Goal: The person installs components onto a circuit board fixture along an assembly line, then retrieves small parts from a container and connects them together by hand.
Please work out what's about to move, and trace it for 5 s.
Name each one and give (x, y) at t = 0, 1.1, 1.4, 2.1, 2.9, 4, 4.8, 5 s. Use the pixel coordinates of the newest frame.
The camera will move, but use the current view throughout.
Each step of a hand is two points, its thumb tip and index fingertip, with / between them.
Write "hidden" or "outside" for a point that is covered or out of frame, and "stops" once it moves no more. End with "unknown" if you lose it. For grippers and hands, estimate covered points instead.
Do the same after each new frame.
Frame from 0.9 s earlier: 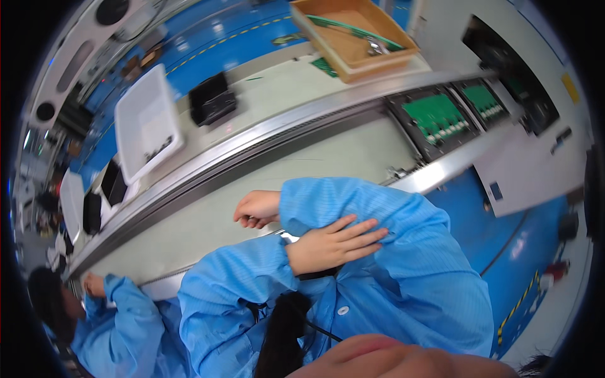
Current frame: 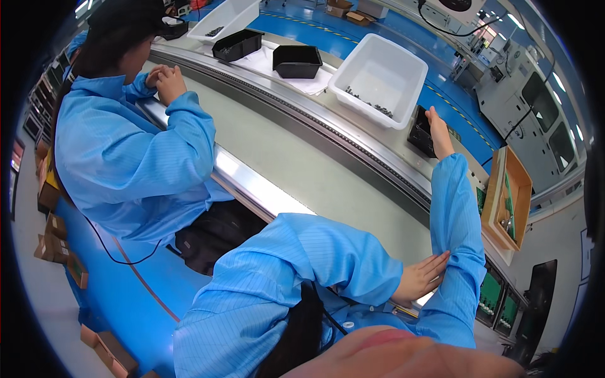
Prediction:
handful of small black components: hidden hidden hidden hidden (366, 94) (391, 108) (408, 213) (409, 213)
left hand: (423, 296)/(444, 276) (336, 110)/(327, 106) (349, 112)/(338, 105) (380, 127)/(379, 112) (380, 128)/(382, 117) (382, 123)/(383, 119) (406, 199)/(405, 201) (403, 196)/(404, 198)
right hand: (431, 107)/(424, 107) (370, 126)/(370, 118) (377, 120)/(381, 108) (364, 96)/(372, 89) (365, 93)/(368, 94) (392, 97)/(388, 100) (414, 197)/(408, 208) (414, 197)/(408, 206)

